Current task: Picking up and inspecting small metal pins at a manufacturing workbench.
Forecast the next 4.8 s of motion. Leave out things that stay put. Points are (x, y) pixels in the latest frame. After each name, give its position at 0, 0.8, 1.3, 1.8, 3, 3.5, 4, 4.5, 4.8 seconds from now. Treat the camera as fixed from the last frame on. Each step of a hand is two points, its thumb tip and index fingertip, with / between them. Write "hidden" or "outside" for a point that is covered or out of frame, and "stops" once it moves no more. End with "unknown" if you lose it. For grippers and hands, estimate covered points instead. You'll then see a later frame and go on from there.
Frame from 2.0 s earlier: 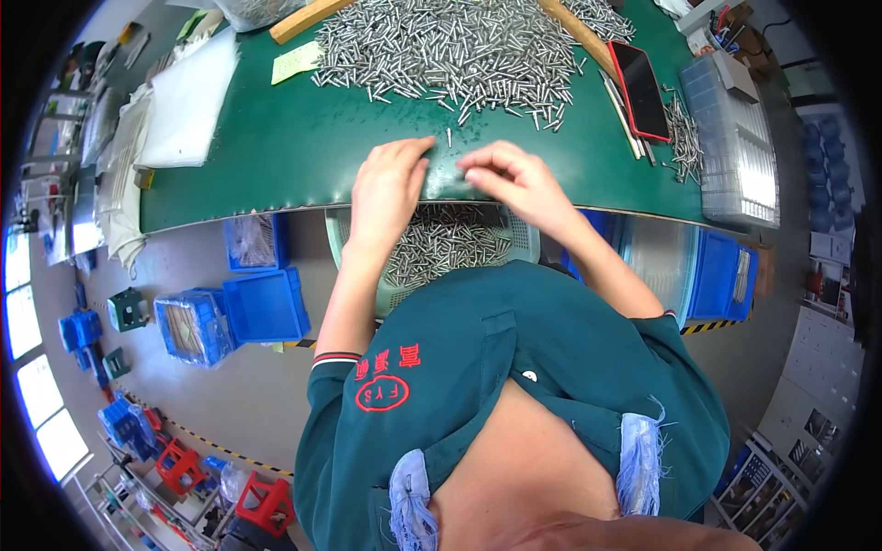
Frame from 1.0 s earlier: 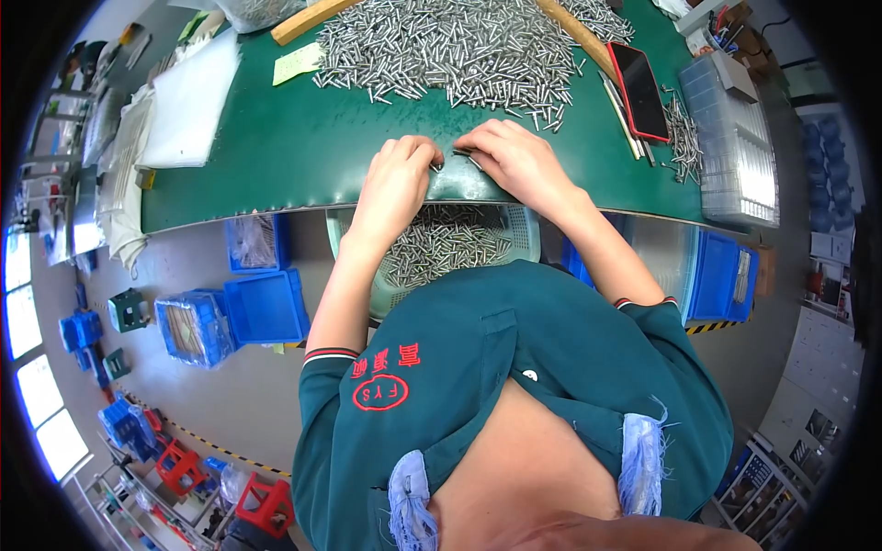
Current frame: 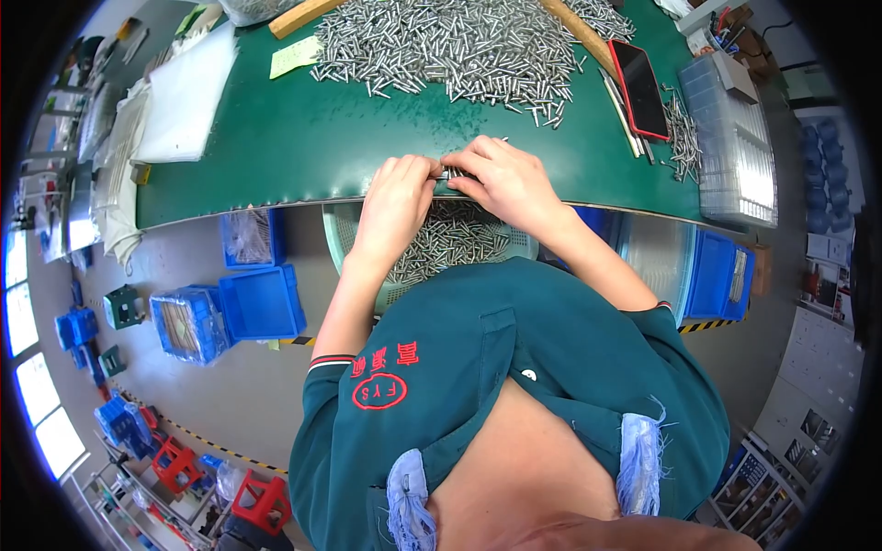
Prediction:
bunch of small metal pins: (449, 174) (454, 177) (464, 200) (468, 192) (468, 189) (468, 195) (436, 180) (451, 188) (454, 193)
left hand: (430, 183)/(433, 171) (440, 208)/(450, 207) (464, 205)/(479, 211) (472, 200)/(485, 200) (471, 198)/(479, 205) (468, 202)/(475, 204) (445, 188)/(456, 186) (457, 198)/(468, 200) (459, 205)/(462, 203)
right hand: (455, 183)/(453, 165) (454, 187)/(454, 172) (479, 208)/(465, 191) (490, 197)/(472, 158) (486, 198)/(471, 153) (489, 186)/(472, 152) (479, 190)/(464, 178) (467, 189)/(453, 172) (461, 198)/(454, 181)

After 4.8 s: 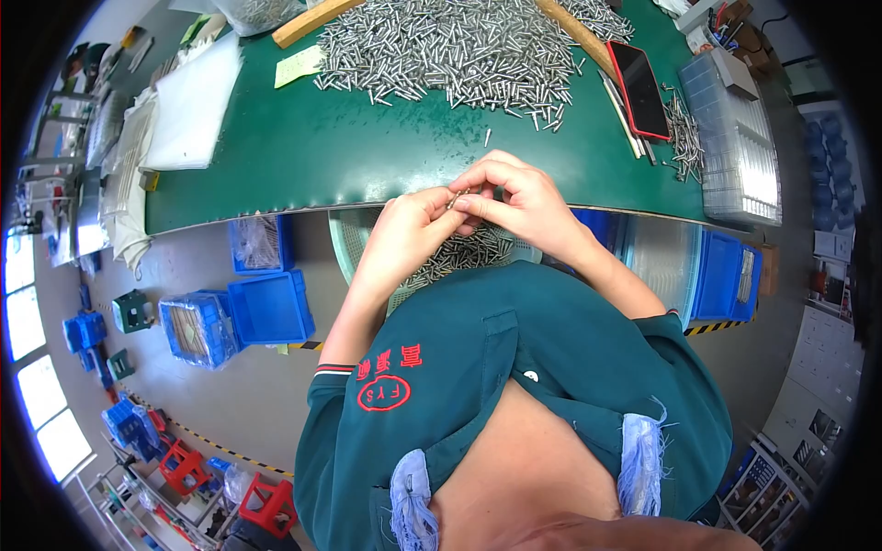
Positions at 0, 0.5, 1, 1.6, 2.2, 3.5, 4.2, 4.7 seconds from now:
bunch of small metal pins: (456, 198) (489, 181) (457, 196) hidden hidden hidden hidden hidden
left hand: (462, 210)/(466, 208) (431, 195)/(432, 191) (449, 203)/(451, 195) (404, 189)/(413, 179) (452, 194)/(457, 162) (451, 175)/(452, 161) (463, 185)/(456, 170) (456, 184)/(455, 168)
right hand: (463, 203)/(456, 187) (494, 162)/(488, 181) (459, 194)/(457, 185) outside (499, 150)/(487, 134) (489, 180)/(489, 164) (488, 187)/(485, 158) (477, 182)/(475, 167)

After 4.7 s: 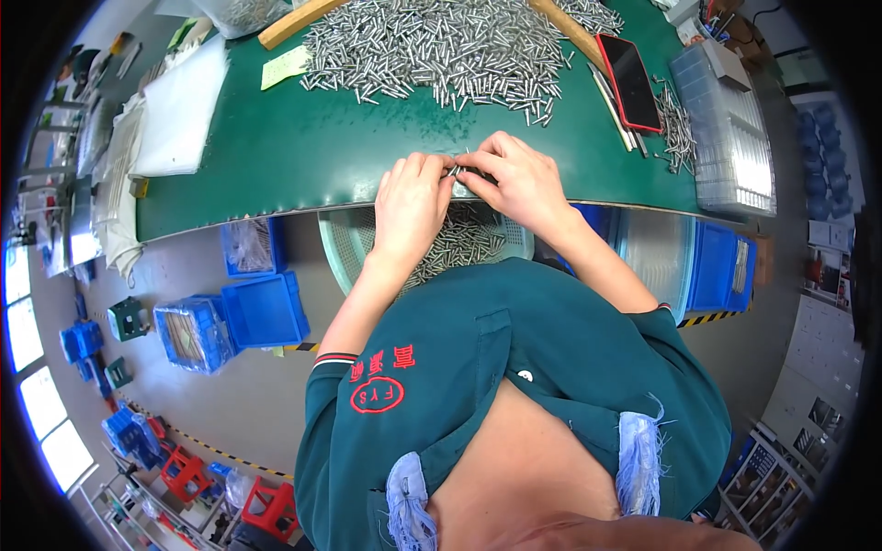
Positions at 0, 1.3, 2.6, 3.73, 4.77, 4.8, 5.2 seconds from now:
bunch of small metal pins: (456, 168) (479, 164) (471, 203) (465, 188) stops
left hand: (446, 181)/(444, 165) (469, 168)/(468, 157) (460, 205)/(482, 210) (465, 189)/(487, 196) stops
right hand: (467, 178)/(465, 164) (496, 177)/(498, 167) (478, 217)/(472, 197) (487, 199)/(471, 149) (480, 194)/(463, 169) (479, 192)/(462, 170) (478, 170)/(470, 170)

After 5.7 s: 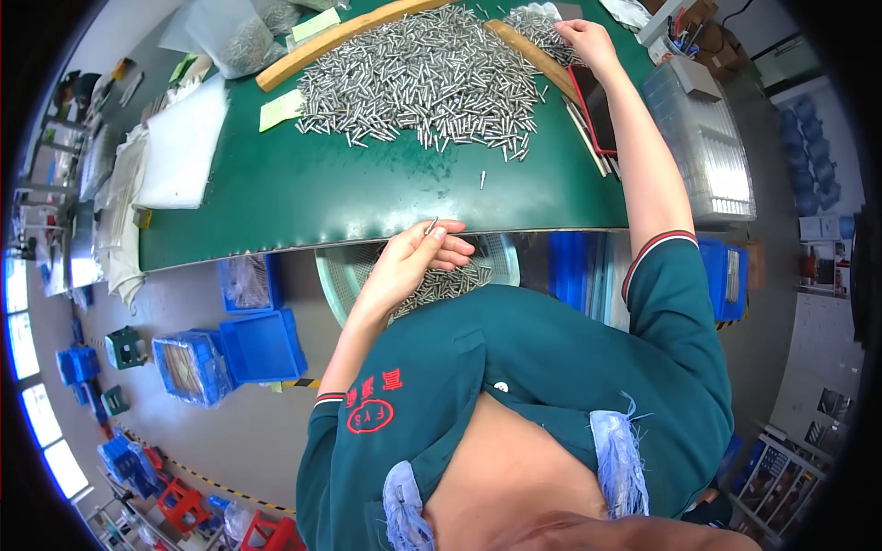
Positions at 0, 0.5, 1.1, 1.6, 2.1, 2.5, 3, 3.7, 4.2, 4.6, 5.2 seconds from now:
bunch of small metal pins: hidden hidden hidden hidden (452, 187) (437, 194) (440, 199) (448, 207) stops
left hand: (437, 226)/(458, 226) (440, 216)/(459, 219) (404, 195)/(407, 187) (453, 153)/(428, 137) (431, 200)/(440, 186) (416, 197)/(421, 182) (433, 211)/(427, 189) (433, 215)/(425, 205) (427, 216)/(422, 203) (437, 217)/(434, 201) (431, 245)/(444, 241)
right hand: (554, 24)/(559, 24) (443, 205)/(437, 196) (460, 234)/(450, 223) (481, 168)/(477, 153) (470, 197)/(466, 184) (461, 206)/(458, 194) (460, 207)/(456, 195) (458, 221)/(457, 204) (461, 222)/(459, 196) (471, 213)/(461, 188) (450, 212)/(447, 200)

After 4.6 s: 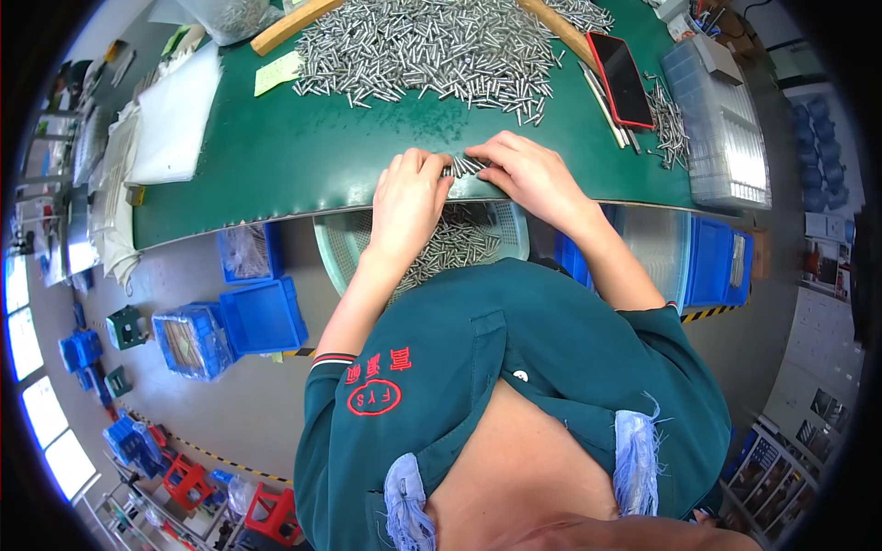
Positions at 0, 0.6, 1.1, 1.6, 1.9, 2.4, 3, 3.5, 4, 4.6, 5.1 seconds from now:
bunch of small metal pins: (463, 167) (460, 171) (471, 205) (463, 197) (461, 198) (462, 197) (460, 201) (458, 201) (454, 193) (460, 182) (484, 181)
left hand: (447, 182)/(444, 164) (439, 210)/(453, 207) (464, 203)/(483, 210) (468, 203)/(483, 206) (466, 203)/(483, 205) (466, 204)/(481, 207) (463, 206)/(474, 204) (464, 206)/(474, 210) (458, 198)/(463, 200) (450, 187)/(460, 186) (423, 175)/(437, 172)
right hand: (483, 178)/(474, 153) (461, 177)/(458, 164) (488, 207)/(465, 188) (481, 200)/(464, 175) (486, 200)/(471, 174) (484, 202)/(471, 182) (485, 206)/(466, 177) (483, 207)/(465, 188) (468, 199)/(454, 185) (469, 166)/(454, 167) (486, 170)/(474, 176)

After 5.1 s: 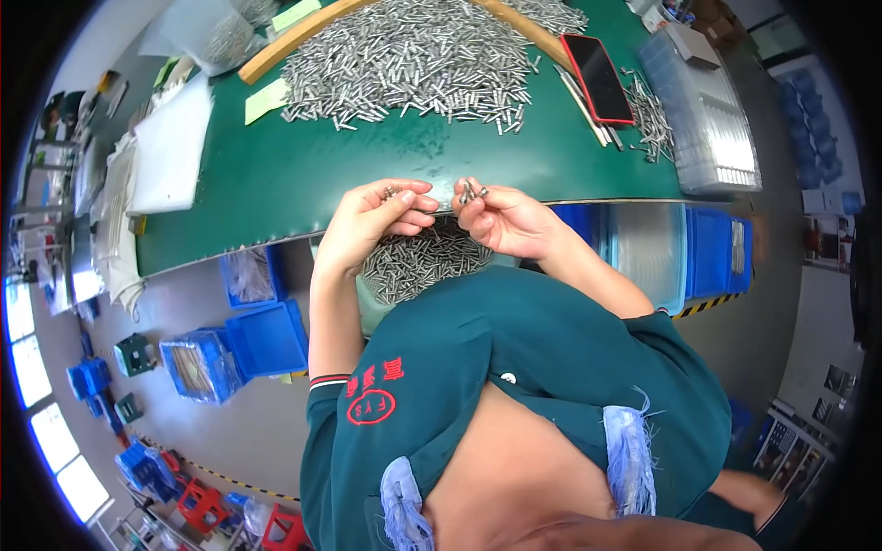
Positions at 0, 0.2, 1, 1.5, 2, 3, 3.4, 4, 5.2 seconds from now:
bunch of small metal pins: (470, 193) (393, 193) (420, 208) (434, 197) (411, 184) (428, 181) (429, 184) (456, 197) hidden
left hand: (410, 192)/(424, 188) (411, 192)/(428, 188) (442, 206)/(452, 204) (435, 204)/(447, 187) (417, 186)/(423, 166) (427, 186)/(415, 153) (428, 190)/(419, 158) (355, 180)/(360, 170) (268, 248)/(287, 248)
right hand: (471, 182)/(460, 189) (454, 237)/(446, 239) (432, 200)/(428, 189) (445, 181)/(445, 178) (469, 146)/(463, 142) (442, 167)/(424, 153) (448, 165)/(428, 154) (452, 182)/(436, 176) outside

